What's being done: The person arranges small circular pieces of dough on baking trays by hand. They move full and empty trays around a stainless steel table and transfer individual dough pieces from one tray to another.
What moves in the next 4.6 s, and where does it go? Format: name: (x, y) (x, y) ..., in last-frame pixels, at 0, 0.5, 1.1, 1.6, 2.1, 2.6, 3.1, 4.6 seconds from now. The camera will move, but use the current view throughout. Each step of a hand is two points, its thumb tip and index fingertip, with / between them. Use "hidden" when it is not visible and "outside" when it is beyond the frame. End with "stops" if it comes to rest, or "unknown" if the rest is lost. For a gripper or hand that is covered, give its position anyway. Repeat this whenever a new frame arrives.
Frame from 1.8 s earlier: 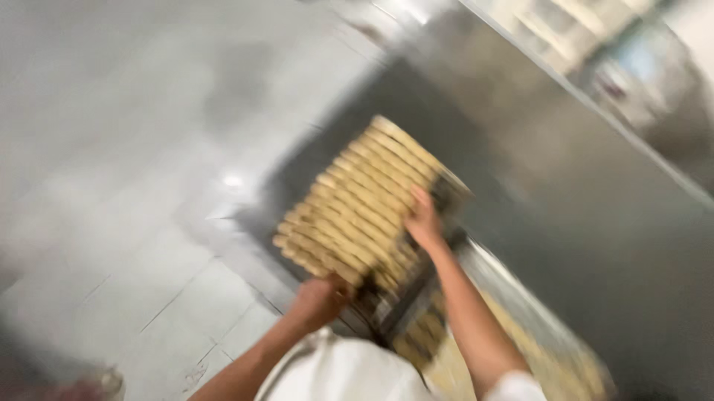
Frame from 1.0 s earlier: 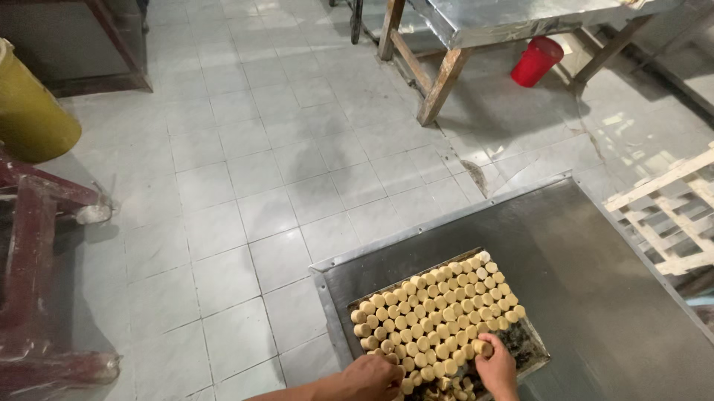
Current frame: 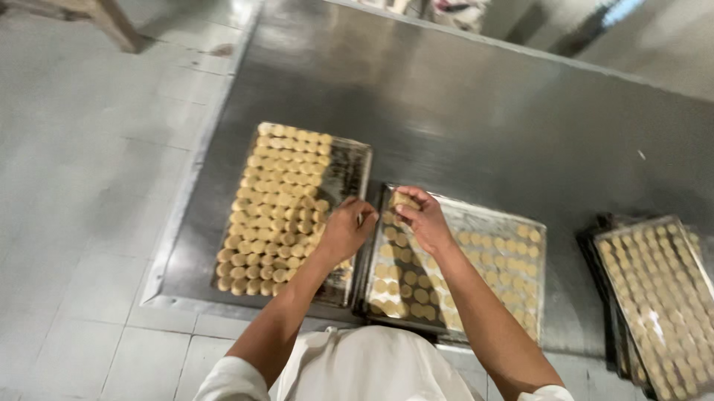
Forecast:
small stack of dough rounds: (403, 202) (416, 211) (403, 194) (412, 198) (425, 201) (445, 204) (458, 204) (478, 206)
left hand: (374, 216)/(371, 218) (404, 212)/(403, 212) (393, 193)/(390, 194) (406, 198)/(404, 197) (414, 198)/(412, 199) (427, 195)/(421, 197) (438, 194)/(432, 195) (476, 203)/(473, 202)
right hand: (400, 207)/(399, 193) (413, 216)/(412, 204) (402, 203)/(402, 190) (412, 203)/(410, 194) (426, 203)/(425, 196) (445, 203)/(442, 196) (460, 204)/(463, 204) (478, 208)/(478, 210)

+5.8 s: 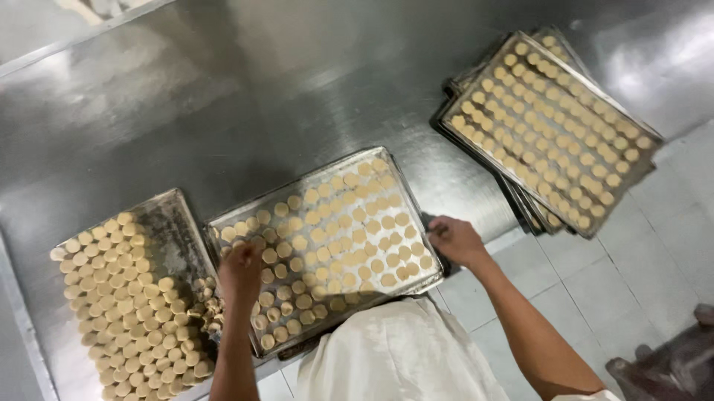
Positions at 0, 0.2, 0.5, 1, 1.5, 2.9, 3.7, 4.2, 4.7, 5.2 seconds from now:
silver baking tray of spaced dough rounds: (325, 247) (344, 233) (342, 224) (360, 226) (508, 190) (559, 118) stops
small stack of dough rounds: hidden hidden hidden hidden hidden (425, 202) (426, 223) (443, 226) (429, 230) (423, 237)
left hand: (256, 249)/(255, 248) (256, 266)/(253, 262) (252, 273)/(247, 267) (264, 216)/(261, 220) (415, 140)/(403, 147) (420, 200)/(415, 205) (421, 223)/(413, 229) (429, 228)/(422, 231) (404, 234)/(401, 235) (397, 244)/(392, 243)
right hand: (429, 237)/(432, 231) (446, 234)/(448, 232) (442, 229)/(444, 226) (465, 261)/(465, 258) (566, 282)/(564, 276) (435, 191)/(427, 192) (427, 226)/(428, 225) (447, 224)/(445, 227) (432, 231)/(430, 234) (415, 245)/(412, 234)

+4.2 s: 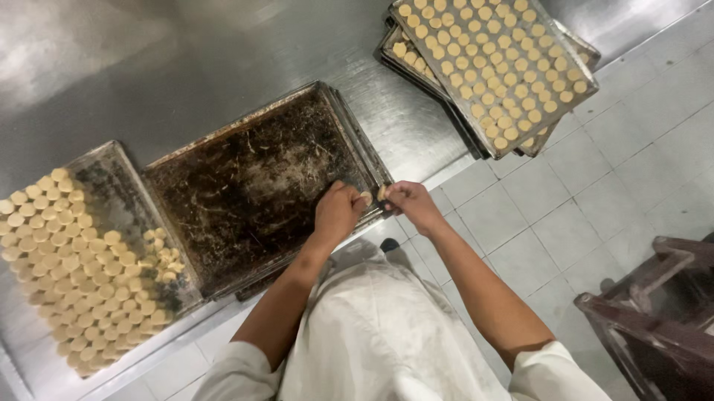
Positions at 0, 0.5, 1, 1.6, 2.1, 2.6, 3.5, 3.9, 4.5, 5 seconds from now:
small stack of dough rounds: (384, 194) (370, 200) (361, 208) (330, 226) (339, 225) (324, 231) (300, 244) (286, 252) (247, 267) hidden
left hand: (365, 198)/(359, 202) (343, 207)/(340, 209) (333, 218)/(329, 218) (322, 234)/(322, 233) (315, 235)/(307, 239) (304, 243)/(296, 246) (278, 251)/(277, 252) (265, 260)/(263, 259) (234, 275)/(233, 274) (208, 317)/(206, 318)
right hand: (388, 192)/(387, 195) (373, 201)/(371, 204) (355, 217)/(350, 206) (331, 231)/(328, 221) (339, 230)/(334, 218) (325, 234)/(328, 228) (307, 241)/(305, 242) (290, 250)/(291, 252) (261, 264)/(258, 269) (217, 265)/(217, 260)

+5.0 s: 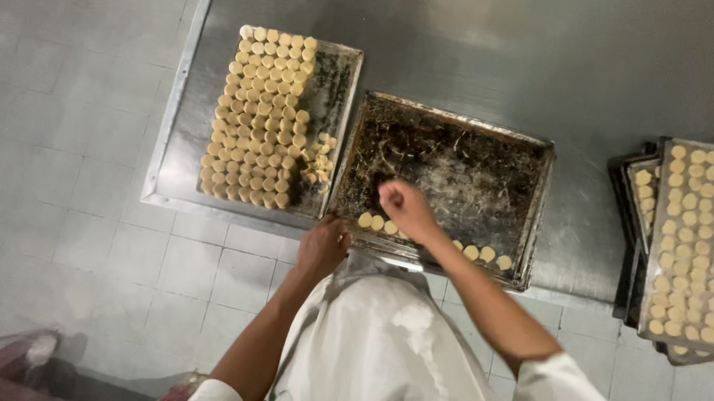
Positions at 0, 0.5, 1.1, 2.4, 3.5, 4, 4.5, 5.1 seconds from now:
small stack of dough rounds: hidden hidden (314, 157) (392, 203) (401, 208) (407, 211) (396, 210) (385, 217)
left hand: (348, 234)/(344, 234) (286, 233)/(283, 232) (260, 219)/(257, 216) (349, 203)/(349, 208) (381, 203)/(373, 200) (353, 210)/(352, 208) (350, 202)/(354, 188) (369, 218)/(370, 217)
right hand: (380, 200)/(380, 196) (316, 141)/(301, 111) (323, 154)/(307, 152) (391, 202)/(391, 191) (395, 209)/(397, 198) (404, 210)/(403, 201) (392, 209)/(392, 199) (378, 219)/(379, 211)

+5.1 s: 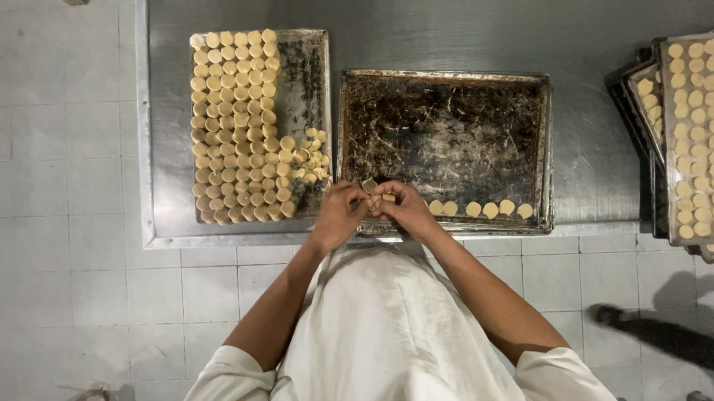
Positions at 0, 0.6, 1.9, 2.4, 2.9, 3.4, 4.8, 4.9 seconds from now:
small stack of dough rounds: (384, 199) (388, 186) (430, 188) (444, 189) (454, 188) (465, 188) (503, 190) (507, 186)
left hand: (369, 204)/(369, 203) (351, 185)/(350, 185) (425, 186)/(421, 185) (435, 184)/(429, 184) (422, 185)/(420, 186) (337, 179)/(336, 176) (411, 172)/(414, 163) (453, 180)/(455, 172)
right hand: (378, 203)/(376, 194) (379, 193)/(378, 183) (430, 185)/(433, 190) (444, 186)/(443, 190) (459, 187)/(458, 182) (460, 192)/(457, 180) (497, 192)/(501, 179) (502, 192)/(506, 181)

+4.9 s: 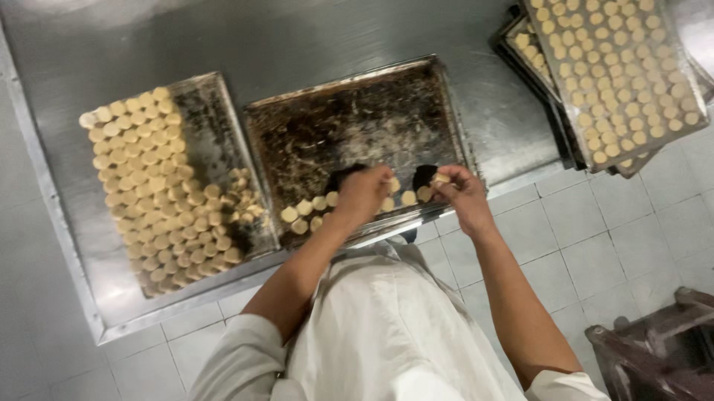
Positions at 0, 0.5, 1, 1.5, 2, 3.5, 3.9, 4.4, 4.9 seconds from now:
small stack of dough rounds: (442, 178) (437, 177) (440, 177) (450, 170) (448, 167) (414, 159) (403, 166) (388, 172) (364, 180)
left hand: (388, 185)/(389, 177) (430, 177)/(425, 179) (412, 174)/(403, 177) (420, 168)/(413, 169) (444, 165)/(441, 168) (409, 157)/(407, 159) (399, 164)/(397, 167) (373, 171)/(370, 172) (355, 185)/(349, 187)
right hand: (438, 185)/(440, 173) (434, 181)/(431, 175) (438, 181)/(436, 170) (449, 176)/(447, 165) (450, 171)/(446, 162) (417, 159)/(419, 160) (406, 164)/(407, 167) (390, 169)/(390, 174) (367, 179)/(366, 186)

